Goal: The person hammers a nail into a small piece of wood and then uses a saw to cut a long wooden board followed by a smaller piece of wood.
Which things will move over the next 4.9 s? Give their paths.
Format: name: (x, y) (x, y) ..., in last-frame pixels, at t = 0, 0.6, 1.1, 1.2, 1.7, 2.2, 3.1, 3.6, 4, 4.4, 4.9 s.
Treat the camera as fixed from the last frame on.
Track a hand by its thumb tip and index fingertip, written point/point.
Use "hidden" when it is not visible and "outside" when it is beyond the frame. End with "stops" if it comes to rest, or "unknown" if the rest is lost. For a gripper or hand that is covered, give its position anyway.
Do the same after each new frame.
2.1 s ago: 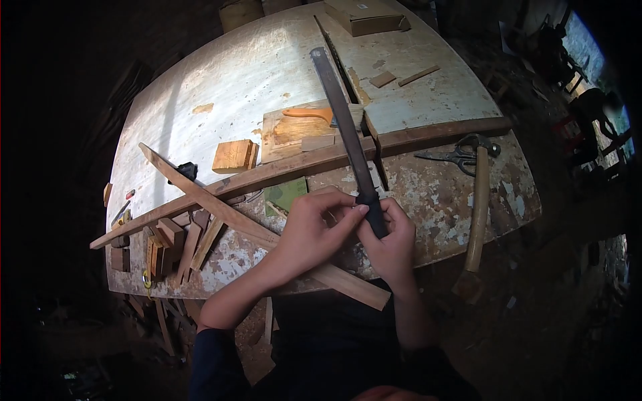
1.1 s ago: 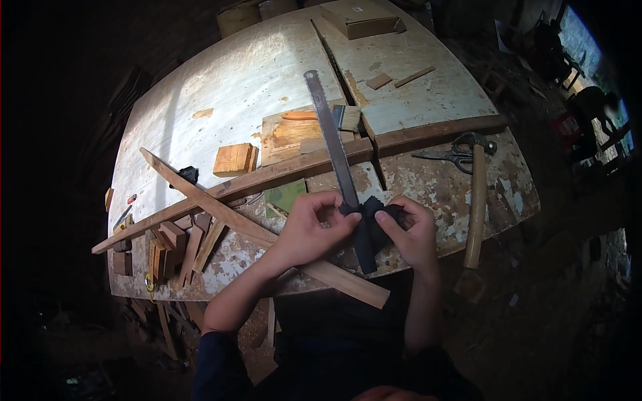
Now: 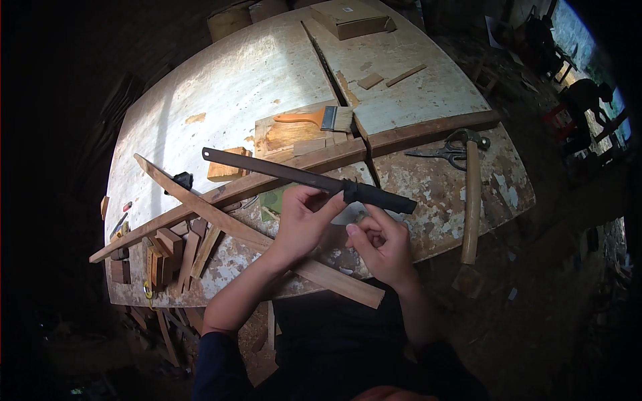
hacksaw blade with black wrapped handle: (306, 178) (301, 182) (310, 180) (313, 184) (322, 199) (343, 240) (385, 226) (387, 231) (434, 226) (432, 224) (458, 236)
long tapered wooden board: (246, 235) (246, 235) (246, 235) (246, 235) (246, 235) (246, 235) (246, 235) (246, 239) (229, 253) (248, 311) (267, 310)
left hand: (346, 197)/(349, 192) (345, 219)/(348, 212) (348, 234)/(346, 227) (354, 239)/(347, 232) (361, 263)/(351, 257) (370, 303)/(371, 294) (270, 298)/(284, 295) (269, 270)/(287, 257) (271, 274)/(290, 268) (294, 309)/(304, 304) (301, 300)/(308, 299)
right hand: (350, 229)/(355, 201) (375, 237)/(361, 218) (357, 248)/(368, 235) (356, 254)/(370, 240) (369, 262)/(381, 259) (377, 302)/(379, 291) (379, 291)/(369, 293) (365, 298)/(366, 299) (403, 296)/(399, 293) (404, 292)/(401, 287) (425, 284)/(415, 286)

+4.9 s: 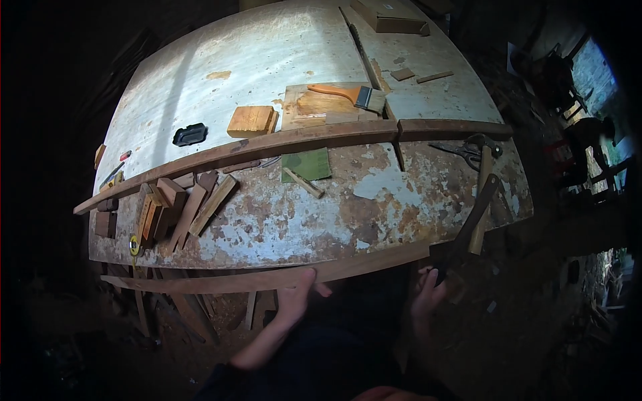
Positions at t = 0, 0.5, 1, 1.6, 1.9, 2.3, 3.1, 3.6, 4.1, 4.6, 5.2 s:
hacksaw blade with black wrapped handle: (468, 227) (414, 259) (413, 264) (410, 266) (402, 269) (406, 226) (326, 77) (313, 98) (313, 88) (321, 140) (323, 139)
long tapered wooden board: (269, 279) (291, 282) (287, 280) (294, 284) (296, 284) (295, 285) (292, 281) stops
small flat wood piece: (341, 117) (341, 117) (341, 117) (341, 117) (341, 117) (341, 117) (341, 117) (341, 118) (349, 123) (350, 151) (348, 150)
left hand: (311, 270)/(317, 270) (317, 269)/(323, 270) (321, 269)/(327, 271) (321, 273)/(327, 275) (318, 275)/(322, 272) (321, 275)/(328, 279) (324, 268)/(331, 275) stops
right hand: (433, 268)/(423, 270) (399, 290)/(397, 287) (399, 288)/(398, 284) (395, 286)/(395, 281) (392, 284)/(393, 279) (405, 268)/(408, 262) (355, 112)/(365, 97) (353, 126)/(362, 111) (365, 134)/(378, 119) (372, 157)/(375, 142) (374, 152)/(372, 135)

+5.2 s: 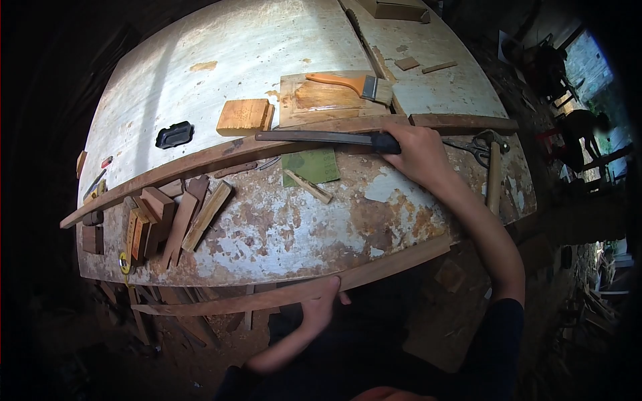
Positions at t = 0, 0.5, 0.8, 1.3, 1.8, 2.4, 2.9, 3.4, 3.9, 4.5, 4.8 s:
hacksaw blade with black wrapped handle: (329, 136) (326, 137) (326, 138) (315, 141) (318, 138) (322, 140) (324, 144) (327, 138) (328, 142) stops
right hand: (386, 151)/(385, 132) (382, 151)/(385, 131) (384, 151)/(386, 132) (371, 152)/(373, 134) (379, 144)/(378, 132) (386, 145)/(380, 132) stops

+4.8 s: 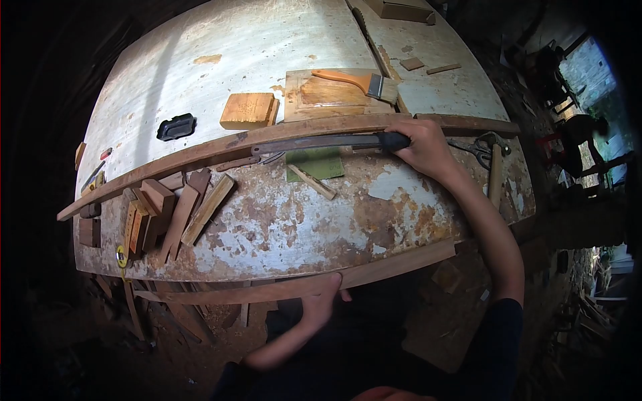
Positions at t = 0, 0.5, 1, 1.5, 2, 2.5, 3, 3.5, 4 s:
hacksaw blade with black wrapped handle: (331, 140) (348, 125) (348, 136) (374, 112) (380, 217) (373, 232) (371, 234) (368, 238) (368, 239)
long tapered wooden board: (303, 287) (303, 287) (301, 286) (301, 286) (280, 285) (287, 282) (291, 279) (284, 275) (283, 270)
small flat wood piece: (365, 146) hidden hidden hidden (409, 237) (392, 238) (388, 244) stops
small flat wood piece: hidden (370, 142) (371, 145) (373, 157) stops
left hand: (337, 275)/(344, 278) (338, 275)/(345, 279) (335, 276)/(341, 277) (331, 275)/(336, 274) (304, 273)/(306, 275) (298, 270)/(301, 271) (297, 267)/(303, 267) (281, 270)/(305, 294) (367, 310)/(374, 290)
right hand: (389, 146)/(388, 134) (405, 141)/(402, 124) (405, 146)/(399, 129) (437, 132)/(432, 116) (436, 234)/(436, 228) (431, 233)/(426, 228) (426, 246)/(415, 225) (426, 243)/(416, 229) (427, 244)/(414, 223)

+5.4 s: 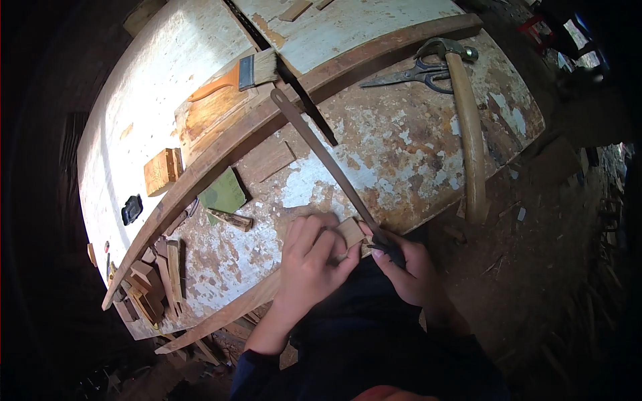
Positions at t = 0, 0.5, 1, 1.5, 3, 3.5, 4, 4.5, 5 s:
hacksaw blade with black wrapped handle: (336, 172) (335, 179) (329, 188) (358, 179) (360, 182) (346, 188) (371, 174) (395, 168) (406, 169)
long tapered wooden board: (261, 295) (254, 296) (248, 300) (252, 298) (267, 290) (262, 291) (252, 298) (243, 303) (242, 305)
small flat wood piece: (347, 235) (342, 240) (335, 242) (340, 241) (346, 238) (340, 239) (329, 246) (316, 251) (310, 255)
left hand: (350, 246)/(335, 252) (350, 246)/(338, 237) (347, 250)/(339, 232) (347, 249)/(339, 232) (352, 247)/(345, 231) (351, 245)/(342, 218) (331, 259)/(318, 224) (305, 278)/(283, 249) (291, 286)/(288, 276)

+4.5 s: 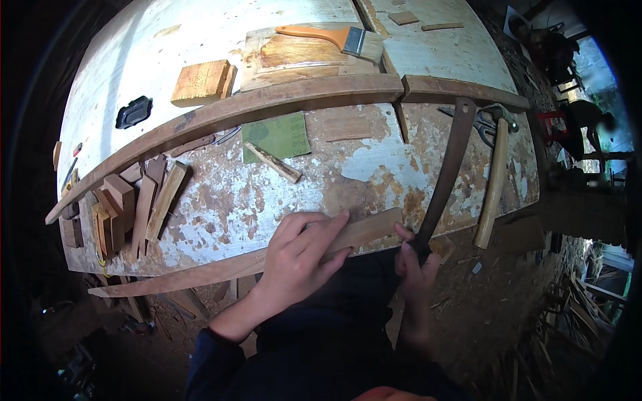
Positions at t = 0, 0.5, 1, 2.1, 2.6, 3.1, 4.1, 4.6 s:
hacksaw blade with black wrapped handle: (444, 182) (457, 186) (450, 183) (370, 232) (372, 227) stops
long tapered wooden board: (251, 264) (239, 266) (237, 267) (231, 267) (233, 266) stops
left hand: (341, 251)/(346, 214) (326, 256)/(329, 244) (325, 268)/(328, 245) (316, 264)/(329, 244) stops
right hand: (402, 245)/(396, 227) (406, 242)/(402, 224) (403, 247)/(406, 223) (365, 292)/(366, 284) (367, 290)/(367, 282) (366, 289)/(366, 282) (361, 288)/(362, 281) (363, 293)/(363, 282)

